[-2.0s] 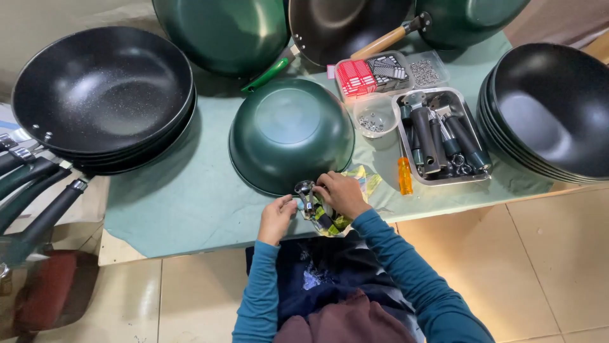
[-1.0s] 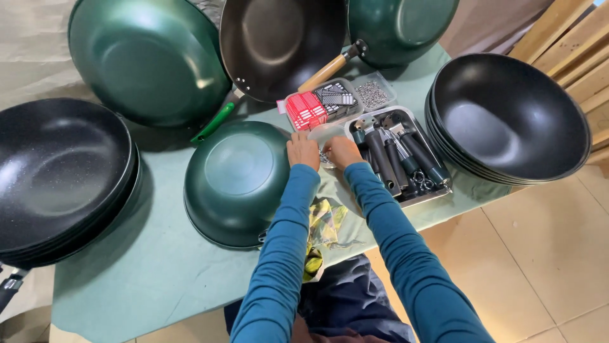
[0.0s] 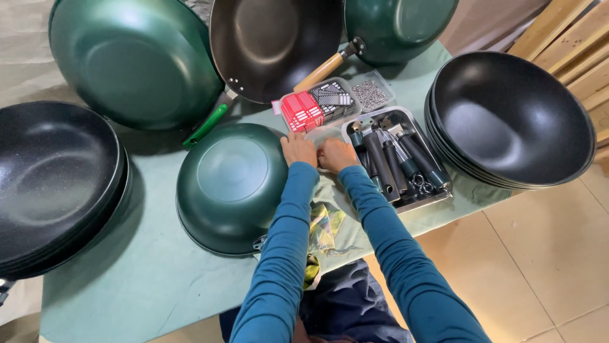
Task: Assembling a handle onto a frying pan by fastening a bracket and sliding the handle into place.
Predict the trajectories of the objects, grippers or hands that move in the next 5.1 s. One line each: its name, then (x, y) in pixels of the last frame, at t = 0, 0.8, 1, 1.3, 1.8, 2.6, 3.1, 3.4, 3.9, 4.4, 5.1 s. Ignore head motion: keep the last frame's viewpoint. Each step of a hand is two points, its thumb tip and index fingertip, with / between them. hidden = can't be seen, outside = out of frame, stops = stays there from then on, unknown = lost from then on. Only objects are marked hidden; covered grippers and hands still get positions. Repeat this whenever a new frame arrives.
green wok with black interior: (233, 188) (233, 188) (233, 188) (233, 188) (233, 188) (233, 188) (233, 188) (241, 197) (228, 195) (227, 186) (225, 188)
metal handle bracket: hidden hidden hidden hidden (270, 258) (270, 258) (270, 258) (270, 258) (262, 248) stops
left hand: (306, 150)/(306, 152) (307, 149)/(306, 150) (312, 148)/(307, 146) (305, 147)/(302, 143) (257, 177)/(258, 170) (247, 234)/(243, 220) (250, 260)/(244, 258) (254, 256)/(243, 257) (252, 242)/(226, 244) (245, 227)/(218, 227) (243, 229)/(220, 226)
right hand: (321, 155)/(322, 156) (317, 156)/(322, 157) (320, 147)/(323, 146) (307, 145)/(304, 138) (258, 178)/(257, 170) (255, 226)/(251, 218) (256, 233)/(252, 224) (257, 235)/(255, 225) (251, 243)/(248, 234) (242, 237)/(238, 236) (244, 235)/(242, 235)

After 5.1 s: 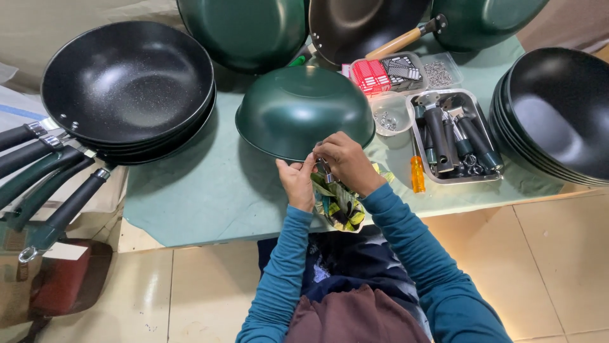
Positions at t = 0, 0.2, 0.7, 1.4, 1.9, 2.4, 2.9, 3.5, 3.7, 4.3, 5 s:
left hand: (312, 153)/(291, 149) (312, 154)/(288, 148) (315, 155)/(289, 147) (315, 158)/(291, 151) (316, 156)/(292, 151) (314, 159)/(291, 155) (312, 161)/(292, 162) (311, 163)/(293, 167) stops
right hand: (318, 153)/(316, 153) (318, 152)/(321, 154) (319, 153)/(321, 155) (327, 152)/(324, 147) (352, 166)/(352, 161) (318, 169)/(320, 155) (314, 164)/(315, 153) (314, 169)/(313, 161) (315, 168)/(312, 161) (316, 169)/(312, 164) (315, 174)/(312, 168)

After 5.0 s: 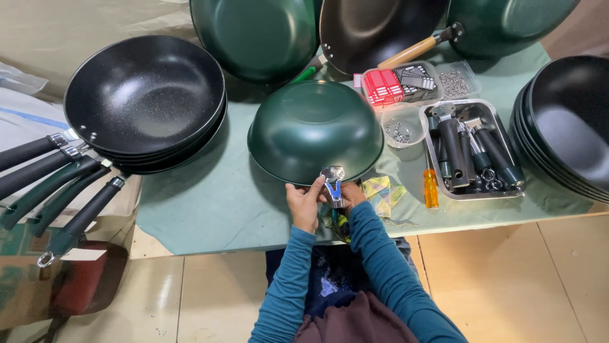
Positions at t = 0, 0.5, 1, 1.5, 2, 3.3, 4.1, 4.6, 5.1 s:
right hand: (326, 183)/(324, 177) (332, 178)/(331, 169) (362, 180)/(355, 173) (323, 181)/(319, 178) (322, 182)/(322, 181) (324, 185)/(325, 178) (328, 180)/(325, 173) (342, 191)/(342, 190) (354, 192)/(353, 182)

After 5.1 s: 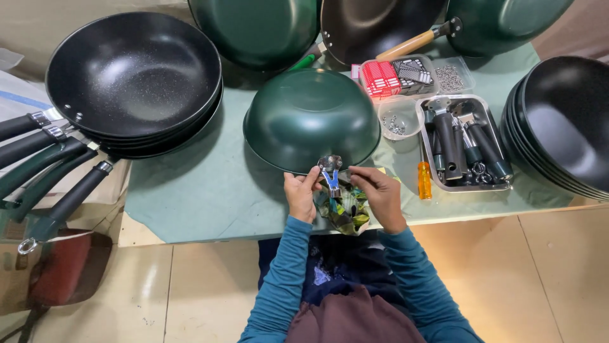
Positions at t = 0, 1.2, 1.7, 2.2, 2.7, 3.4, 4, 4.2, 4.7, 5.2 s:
right hand: (352, 177)/(351, 167) (316, 168)/(323, 164) (323, 162)/(324, 162) (317, 168)/(317, 167) (316, 168)/(326, 167) (316, 168)/(326, 167) (319, 169)/(319, 167) stops

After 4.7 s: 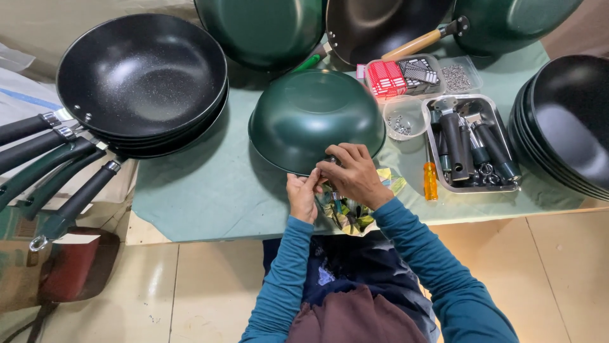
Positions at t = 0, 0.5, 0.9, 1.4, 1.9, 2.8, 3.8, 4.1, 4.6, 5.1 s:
green wok with black interior: (317, 121) (317, 121) (317, 121) (314, 133) (317, 145) (327, 190) (340, 142) (335, 134) stops
metal handle bracket: hidden hidden hidden (325, 193) (312, 207) (239, 233) (242, 190) (237, 182) (233, 177) (230, 174)
yellow-green patterned cloth: (352, 212) (352, 212) (352, 212) (352, 212) (352, 212) (352, 212) (352, 212) (357, 207) (405, 179) (502, 291)
left hand: (317, 168)/(304, 163) (318, 169)/(303, 163) (317, 169)/(303, 163) (304, 182)/(299, 181) (289, 194)/(290, 195) (234, 208)/(245, 202) (259, 175)/(258, 150) (260, 171)/(252, 146) (258, 165)/(252, 145) (255, 157)/(257, 158)
right hand: (320, 169)/(322, 165) (322, 166)/(324, 165) (320, 166)/(322, 168) (380, 168)/(380, 164) (368, 170)/(391, 150) (395, 149)/(395, 144) (421, 126)/(431, 107) (334, 195)/(343, 171) (392, 174)/(391, 163) (390, 128)/(391, 133)

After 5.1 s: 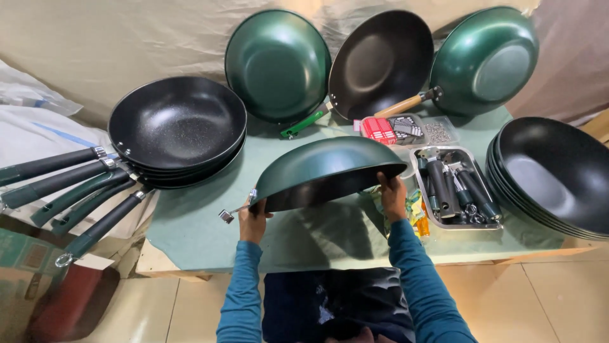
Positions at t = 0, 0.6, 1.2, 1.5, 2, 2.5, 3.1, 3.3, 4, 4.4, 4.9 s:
green wok with black interior: (329, 173) (327, 179) (326, 186) (326, 191) (325, 192) (325, 198) stops
metal handle bracket: (238, 208) (234, 197) (241, 193) (245, 193) (245, 189) (248, 194) (248, 199) (249, 199) (253, 195) stops
left hand: (263, 191)/(264, 194) (267, 202)/(266, 213) (273, 214)/(271, 218) (275, 216)/(274, 219) (275, 214)/(272, 216) (274, 221)/(275, 223) (274, 220)/(273, 225) (271, 216)/(270, 223) (348, 236)/(360, 231) (426, 237)/(428, 227) (413, 226)/(410, 217)
right hand: (380, 173)/(381, 177) (390, 181)/(391, 184) (392, 186)/(393, 194) (390, 186)/(390, 191) (389, 188)/(394, 174) (387, 191)/(391, 177) (389, 195)/(392, 181) (389, 196)/(392, 182) (432, 230)/(429, 223) (422, 236)/(426, 223) (423, 240)/(428, 232)

